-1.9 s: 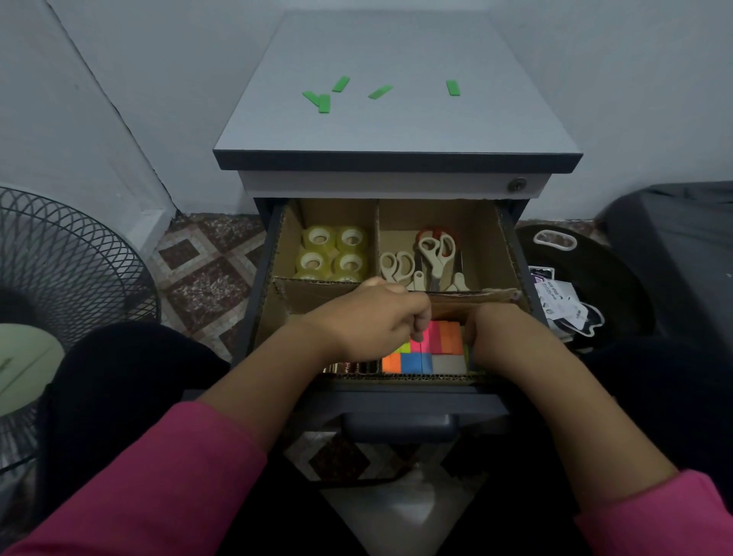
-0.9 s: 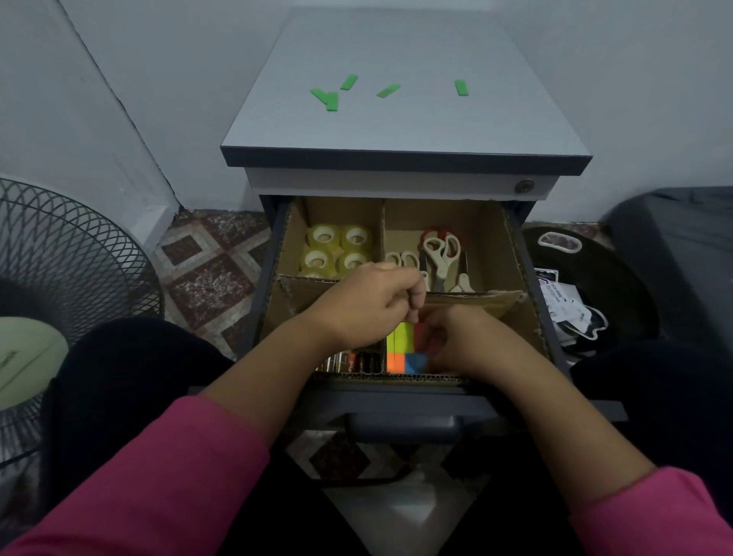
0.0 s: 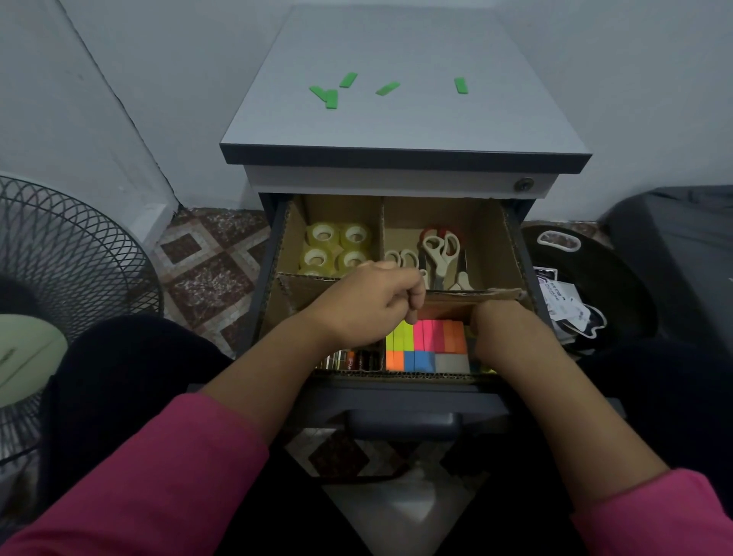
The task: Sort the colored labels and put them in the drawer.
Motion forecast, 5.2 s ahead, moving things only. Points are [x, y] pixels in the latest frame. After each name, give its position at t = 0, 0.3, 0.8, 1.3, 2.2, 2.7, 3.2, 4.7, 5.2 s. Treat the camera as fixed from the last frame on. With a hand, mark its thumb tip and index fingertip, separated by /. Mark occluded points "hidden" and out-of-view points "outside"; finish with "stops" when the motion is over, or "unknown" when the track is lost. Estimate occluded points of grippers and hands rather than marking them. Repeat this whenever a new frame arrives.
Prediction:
small bunch of green labels: [326, 97] [326, 97] [326, 97] [326, 97] [326, 97] [326, 97] [331, 92] [368, 84] [378, 112]
green label strip: [460, 85] [460, 85] [460, 85] [460, 85] [460, 85] [460, 85] [462, 78] [392, 96] [407, 112]
green label strip: [387, 88] [387, 88] [387, 88] [387, 88] [387, 88] [387, 88] [387, 88] [390, 104] [403, 119]
green label strip: [348, 80] [348, 80] [348, 80] [348, 80] [348, 80] [348, 80] [348, 80] [369, 86] [380, 111]
left hand: [398, 297]/[416, 309] [397, 298]/[416, 310] [407, 316]/[425, 330] [413, 339]/[425, 353] [405, 306]/[430, 314] [356, 134]/[379, 126] [348, 88]/[309, 103] [363, 86]/[365, 83] [372, 111]/[373, 107]
right hand: [477, 336]/[474, 343] [482, 342]/[477, 342] [441, 360]/[440, 348] [431, 367]/[432, 350] [433, 319]/[438, 322] [411, 134]/[408, 135] [454, 89]/[465, 107] [399, 93]/[395, 95] [413, 121]/[423, 112]

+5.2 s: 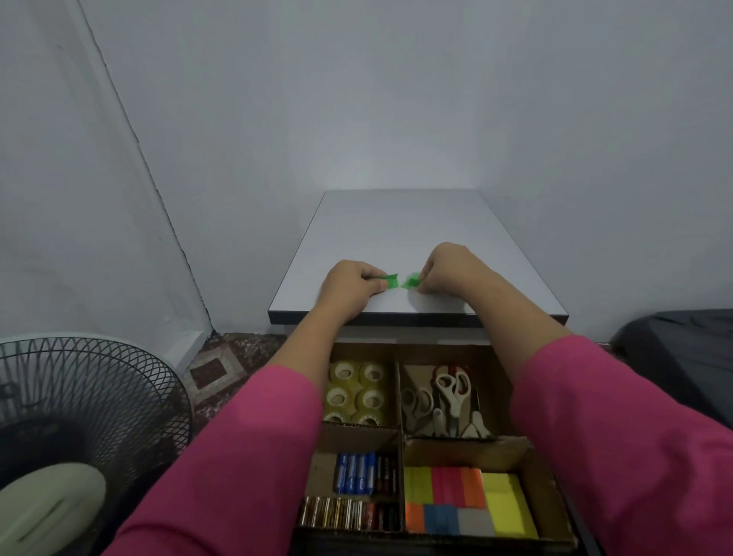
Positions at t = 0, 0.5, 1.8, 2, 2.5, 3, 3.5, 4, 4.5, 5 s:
small bunch of green labels: [391, 281] [390, 280] [393, 274] [409, 347] [423, 393] [470, 468] hidden hidden hidden hidden
green label strip: [413, 279] [410, 283] [431, 292] [478, 366] [495, 440] [510, 511] [510, 511] hidden hidden hidden
green label strip: [410, 283] [408, 289] [421, 297] [462, 373] [487, 446] [512, 517] [512, 517] hidden hidden hidden
green label strip: [392, 280] [391, 279] [394, 273] [411, 347] [424, 393] [471, 467] hidden hidden hidden hidden
left hand: [385, 281]/[386, 276] [384, 279]/[384, 273] [384, 278]/[385, 267] [397, 354]/[402, 338] [411, 398]/[419, 382] [454, 456]/[470, 445] [501, 492]/[513, 499] [461, 477]/[473, 477] [436, 485]/[461, 492] [443, 495]/[470, 509]
right hand: [418, 286]/[426, 277] [415, 286]/[415, 280] [430, 306]/[427, 296] [471, 383]/[472, 379] [509, 481]/[502, 473] [516, 458]/[522, 470] [529, 445]/[528, 460] [512, 484]/[506, 475] [507, 483]/[503, 476] [466, 518]/[463, 493]

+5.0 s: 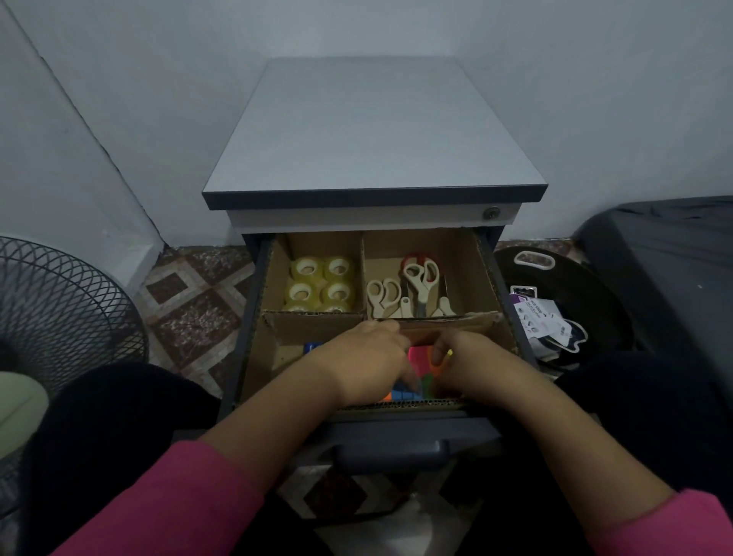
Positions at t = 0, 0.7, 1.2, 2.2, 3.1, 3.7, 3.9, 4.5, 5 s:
right hand: [431, 387]/[430, 366] [420, 387]/[418, 370] [472, 351]/[463, 349] [449, 384]/[439, 364] [439, 386]/[433, 376] [470, 349]/[460, 352] [468, 355]/[459, 357] [463, 369]/[452, 367] [459, 374]/[444, 370]

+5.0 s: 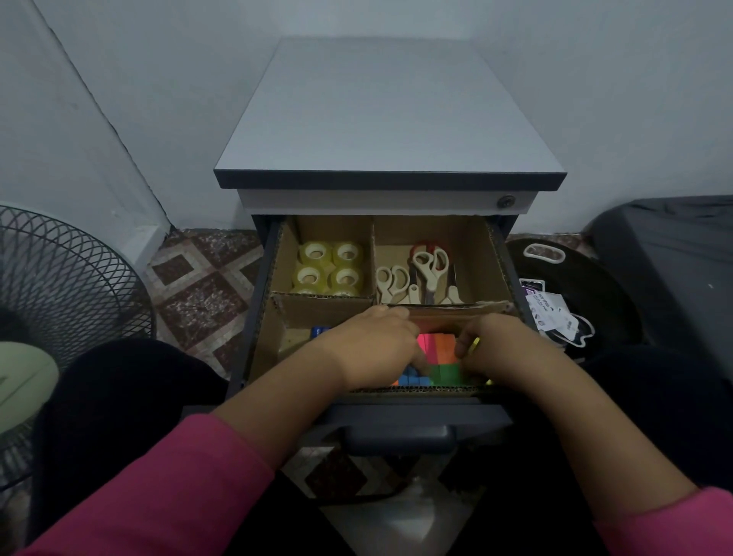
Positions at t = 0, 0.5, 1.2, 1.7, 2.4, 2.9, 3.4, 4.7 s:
left hand: [415, 349]/[444, 362] [415, 351]/[446, 361] [419, 357]/[441, 369] stops
right hand: [467, 362]/[452, 358] [482, 343]/[474, 344] [451, 344]/[445, 352] [431, 354]/[428, 359] [440, 357]/[421, 359] [475, 346]/[468, 346] [473, 346]/[462, 353] [457, 363]/[447, 360]

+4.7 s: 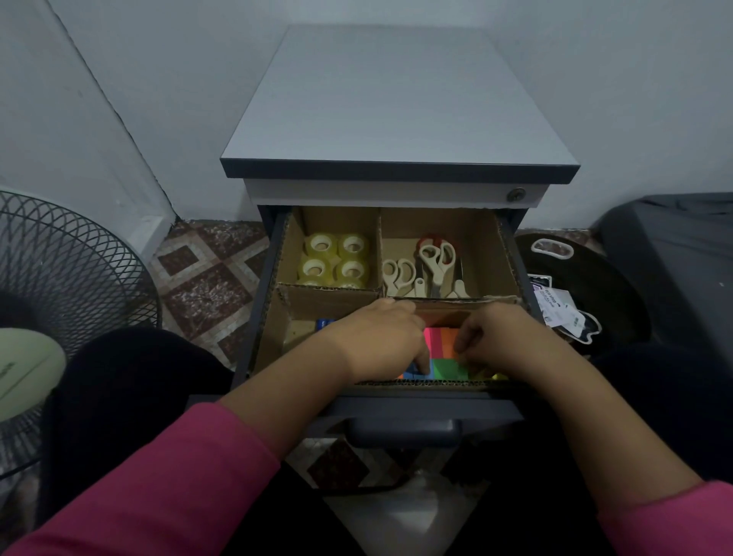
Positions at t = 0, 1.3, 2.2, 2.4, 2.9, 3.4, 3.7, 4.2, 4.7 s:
grey drawer with cardboard dividers: [396, 311] [396, 311] [396, 311] [396, 311] [400, 312] [400, 305] [400, 280] [393, 252] [393, 243]
left hand: [427, 355]/[445, 364] [427, 353]/[445, 362] [418, 348]/[430, 357] [417, 359]/[424, 366] [414, 440]/[419, 372] [423, 432]/[431, 362] [418, 360]/[424, 317] [381, 280]/[379, 264] [368, 269]/[373, 258]
right hand: [463, 357]/[452, 354] [472, 357]/[456, 345] [450, 343]/[446, 344] [429, 372]/[426, 360] [447, 449]/[414, 379] [435, 440]/[429, 376] [427, 366]/[408, 319] [420, 277]/[416, 254] [429, 276]/[416, 254]

